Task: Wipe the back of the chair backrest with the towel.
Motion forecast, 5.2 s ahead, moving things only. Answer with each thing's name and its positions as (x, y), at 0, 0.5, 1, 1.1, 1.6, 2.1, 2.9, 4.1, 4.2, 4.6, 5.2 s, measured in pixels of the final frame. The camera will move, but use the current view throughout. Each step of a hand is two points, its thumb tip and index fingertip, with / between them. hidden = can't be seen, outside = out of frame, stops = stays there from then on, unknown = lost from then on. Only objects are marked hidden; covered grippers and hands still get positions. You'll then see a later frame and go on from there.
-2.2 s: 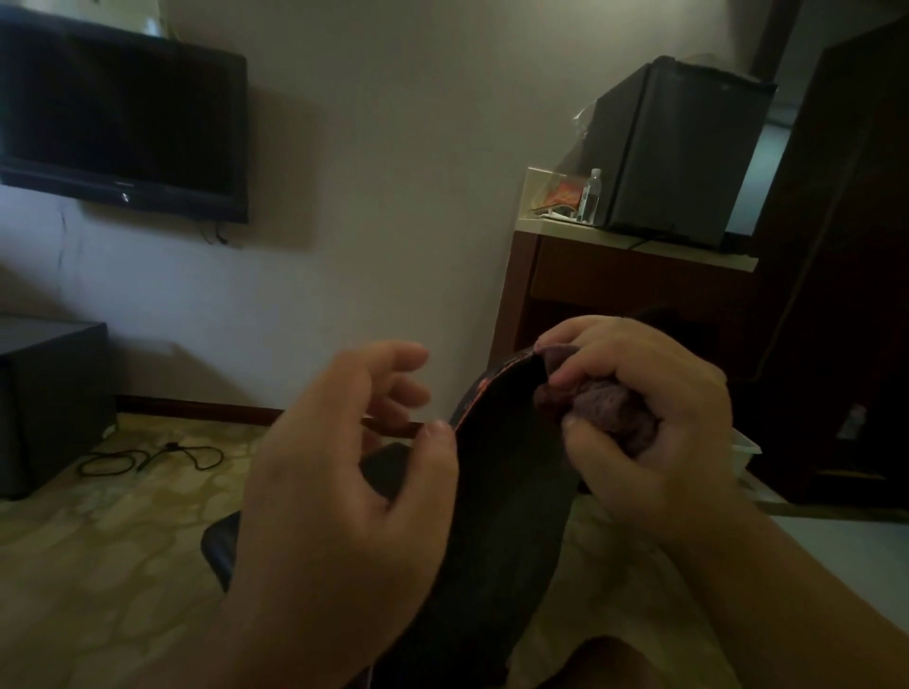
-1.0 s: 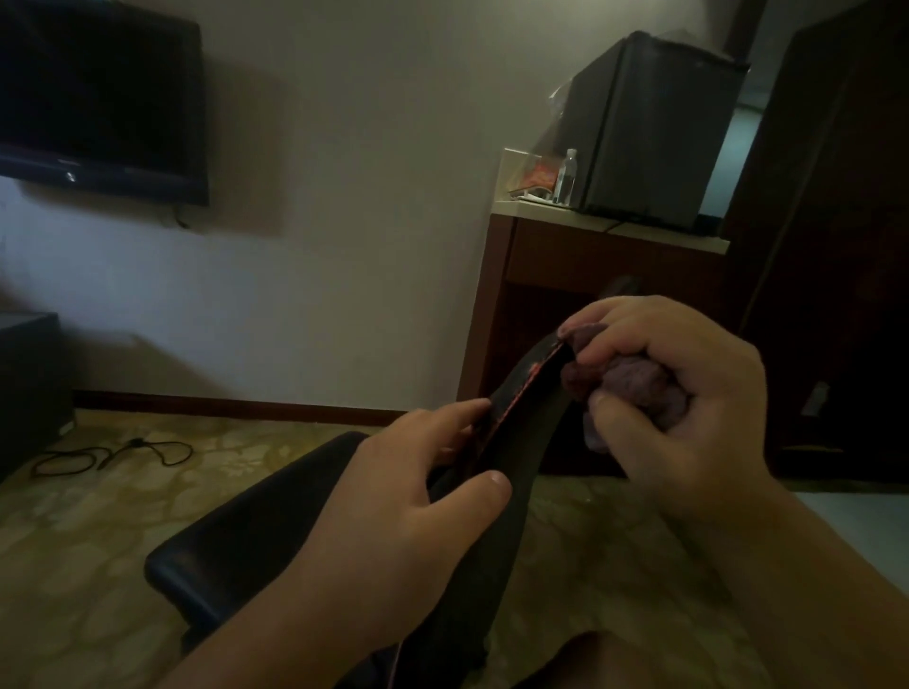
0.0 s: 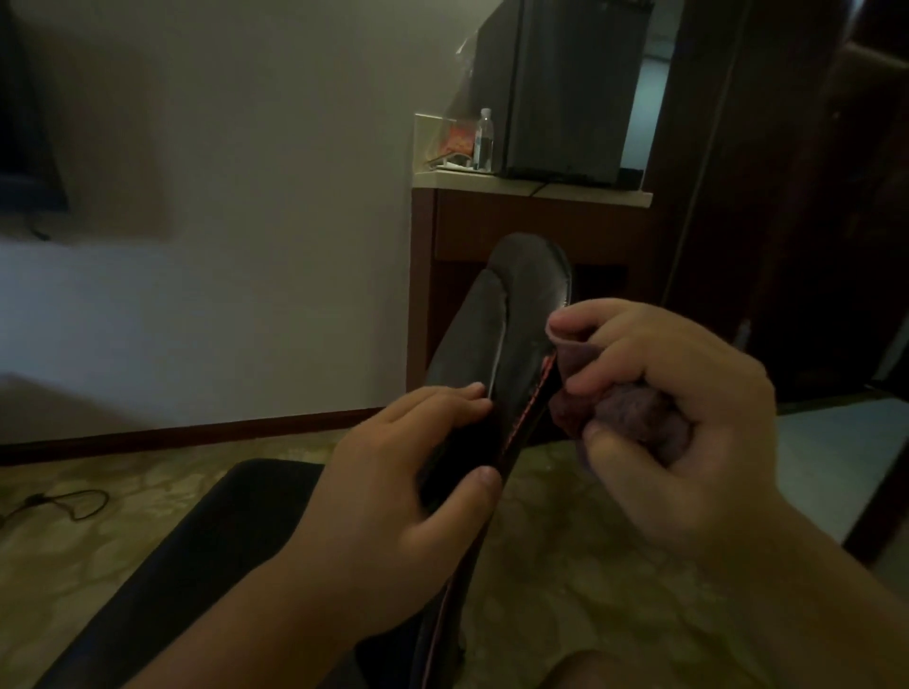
purple towel: (625, 412) (629, 367) (631, 331) (627, 348) (632, 333) (638, 351) (633, 362) (615, 385) (615, 377) (599, 398) (604, 398)
black leather swivel chair: (405, 632) (433, 581) (447, 581) (442, 592) (436, 575) (441, 565) (467, 532) (480, 520) (479, 527) (479, 539) (472, 578)
left hand: (499, 479)/(515, 402) (498, 438)/(519, 399) (497, 439)/(522, 393) (499, 438)/(523, 389) (481, 425)/(527, 391) (494, 412)/(540, 376) (526, 390)/(549, 371) (521, 409)/(552, 355) (516, 419)/(530, 352) (509, 427)/(502, 379) (517, 464)/(517, 386)
right hand: (595, 413)/(574, 385) (595, 369)/(583, 317) (588, 323)/(580, 291) (586, 336)/(576, 308) (597, 325)/(584, 306) (600, 346)/(589, 322) (603, 348)/(603, 332) (592, 380)/(595, 365) (596, 372)/(598, 358) (577, 396)/(579, 378) (580, 393)/(585, 378)

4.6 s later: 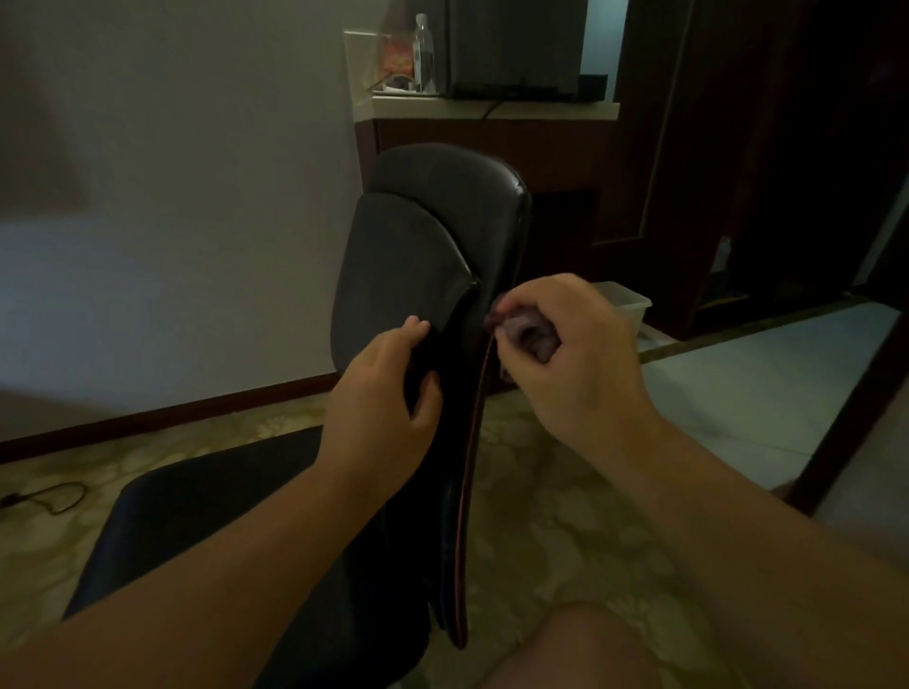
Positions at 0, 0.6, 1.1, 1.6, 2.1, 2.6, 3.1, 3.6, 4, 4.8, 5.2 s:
purple towel: (525, 330) (534, 329) (531, 356) (519, 371) (511, 390) (511, 395) (511, 401) (507, 410) (509, 420) (506, 442) (509, 426)
black leather swivel chair: (405, 504) (398, 547) (356, 477) (354, 478) (340, 483) (405, 459) (413, 446) (416, 446) (413, 447) (411, 443) (397, 445)
left hand: (433, 375)/(422, 321) (450, 415)/(438, 327) (453, 427)/(434, 332) (462, 445)/(431, 338) (442, 441)/(422, 347) (432, 467)/(380, 383) (429, 460)/(388, 385) (435, 470)/(391, 392) (433, 468)/(394, 397) (410, 478)/(397, 403) (424, 477)/(373, 408)
right hand: (501, 331)/(500, 308) (508, 327)/(510, 308) (505, 356)/(503, 334) (493, 376)/(491, 355) (489, 392)/(483, 370) (491, 397)/(479, 377) (490, 400)/(479, 383) (491, 410)/(488, 393) (490, 421)/(484, 402) (485, 439)/(485, 427) (486, 426)/(485, 414)

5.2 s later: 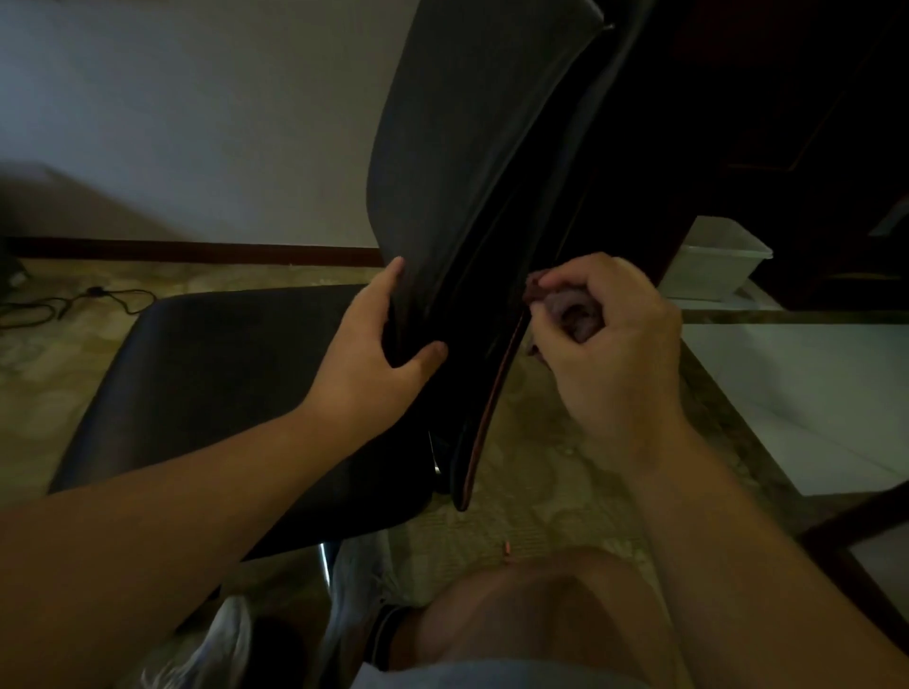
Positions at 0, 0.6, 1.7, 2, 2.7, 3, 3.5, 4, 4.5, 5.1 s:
purple towel: (568, 313) (555, 333) (501, 410) (497, 406) (472, 435) (474, 443) (473, 460) (468, 465) (475, 468) (459, 480)
black leather swivel chair: (419, 305) (425, 303) (383, 340) (373, 329) (373, 330) (373, 330) (372, 342) (369, 349) stops
left hand: (443, 351)/(401, 254) (462, 381)/(416, 282) (421, 421)/(384, 328) (422, 418)/(382, 325) (415, 427)/(369, 321) (414, 428)/(371, 320) (416, 426)/(368, 322) (404, 425)/(364, 327) (401, 446)/(360, 360) (386, 449)/(357, 364)
right hand: (537, 305)/(540, 288) (525, 320)/(532, 307) (469, 389)/(474, 375) (472, 390)/(476, 382) (458, 424)/(463, 410) (456, 432)/(463, 418) (456, 449)/(465, 437) (450, 451)/(458, 441) (462, 459)/(470, 447) (445, 475)/(451, 461)

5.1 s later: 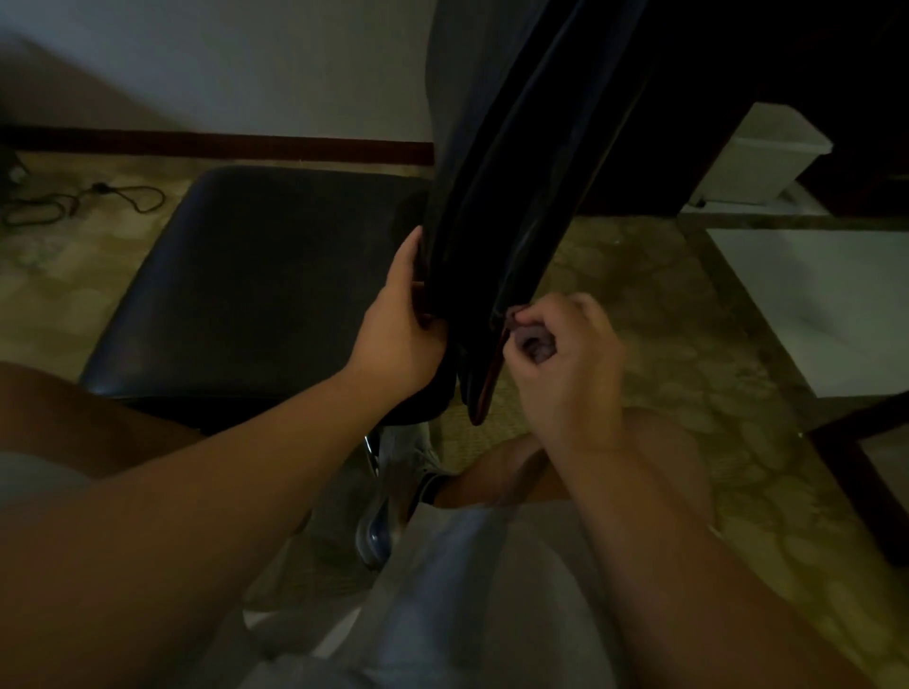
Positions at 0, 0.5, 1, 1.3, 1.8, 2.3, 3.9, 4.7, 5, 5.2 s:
purple towel: (530, 340) (523, 342) (529, 342) (516, 355) (517, 353) (513, 359) (464, 452) (467, 445) (470, 445) (474, 442)
black leather swivel chair: (433, 213) (434, 218) (430, 222) (425, 218) (424, 226) (426, 224) (426, 241) (426, 240) (428, 236) (435, 230)
left hand: (450, 315)/(418, 225) (430, 320)/(414, 238) (457, 346)/(431, 273) (439, 374)/(429, 302) (412, 419)/(429, 363) (398, 431)/(429, 367) (392, 427)/(425, 374) (393, 427)/(428, 373) (387, 428)/(428, 372) (388, 436)/(430, 373)
right hand: (514, 336)/(522, 321) (511, 338)/(514, 328) (514, 339)/(522, 330) (496, 354)/(501, 341) (499, 350)/(505, 337) (499, 359)/(500, 351) (471, 436)/(460, 434) (477, 433)/(466, 424) (475, 428)/(466, 421) (478, 425)/(471, 414)

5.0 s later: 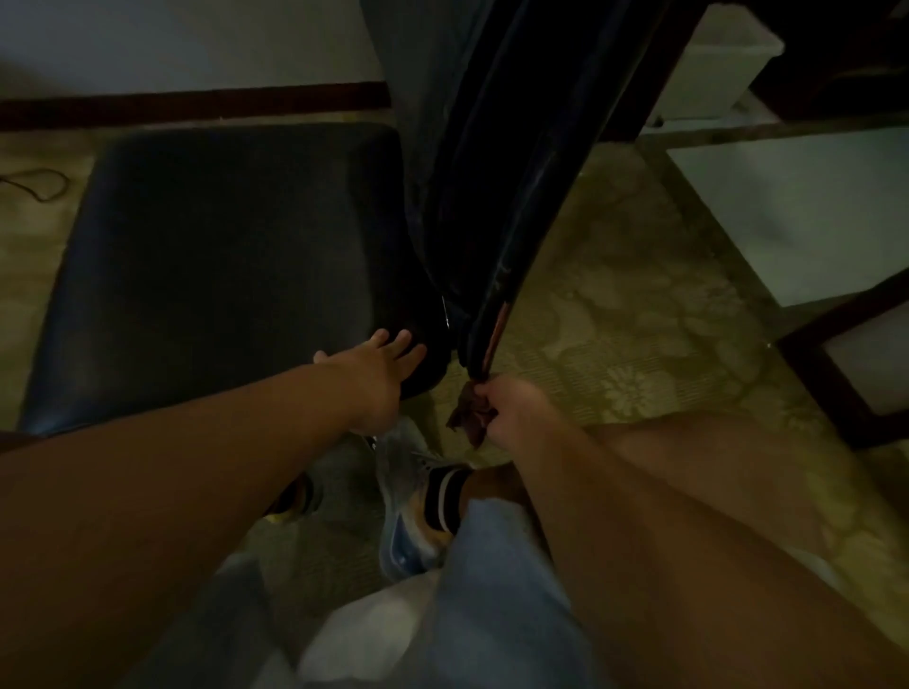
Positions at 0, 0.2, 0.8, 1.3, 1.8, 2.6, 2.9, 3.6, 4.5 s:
purple towel: (473, 412) (478, 408) (481, 405) (469, 396) (480, 387) (490, 380) (492, 374) (495, 347) (493, 342)
right hand: (476, 394)/(465, 388) (479, 391)/(470, 380) (480, 384)/(474, 381) (478, 370)/(472, 369) (482, 363)/(481, 362) (488, 353)/(496, 347) (492, 348)/(496, 339) (502, 311)/(508, 307) (503, 302)/(513, 303)

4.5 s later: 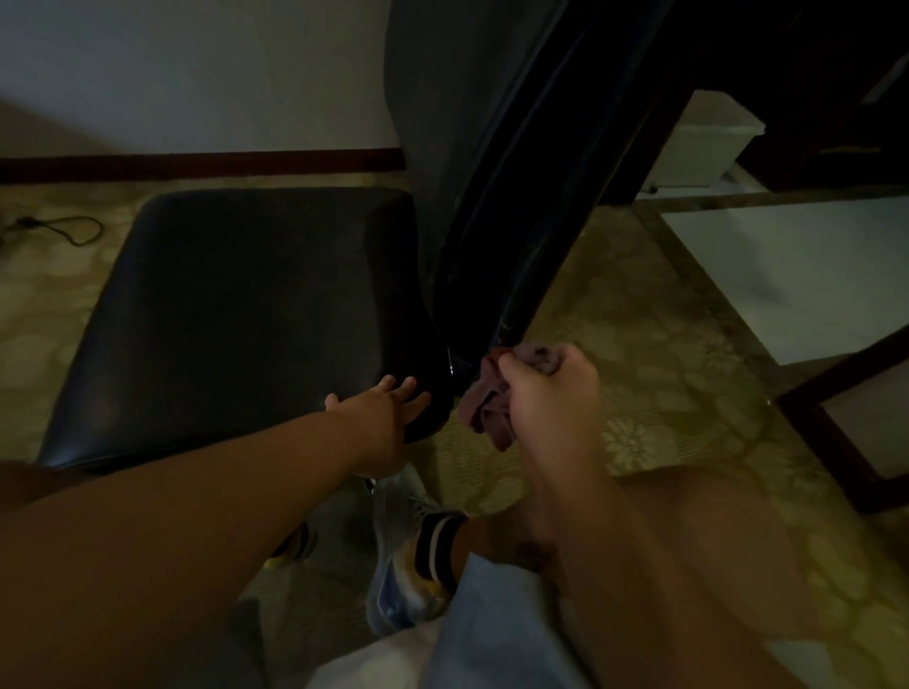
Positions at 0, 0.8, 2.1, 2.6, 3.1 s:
purple towel: (493, 395) (435, 461) (406, 290) (401, 279) (272, 348)
black leather swivel chair: (419, 241) (409, 244) (304, 209) (277, 240) (268, 238)
left hand: (396, 455)/(428, 391) (250, 423)/(245, 357) (279, 352)/(298, 304) (179, 368)/(188, 325) (192, 386)/(156, 333)
right hand: (503, 358)/(512, 359) (425, 432)/(425, 429) (397, 289)/(407, 268) (397, 289)/(406, 268) (272, 366)/(260, 343)

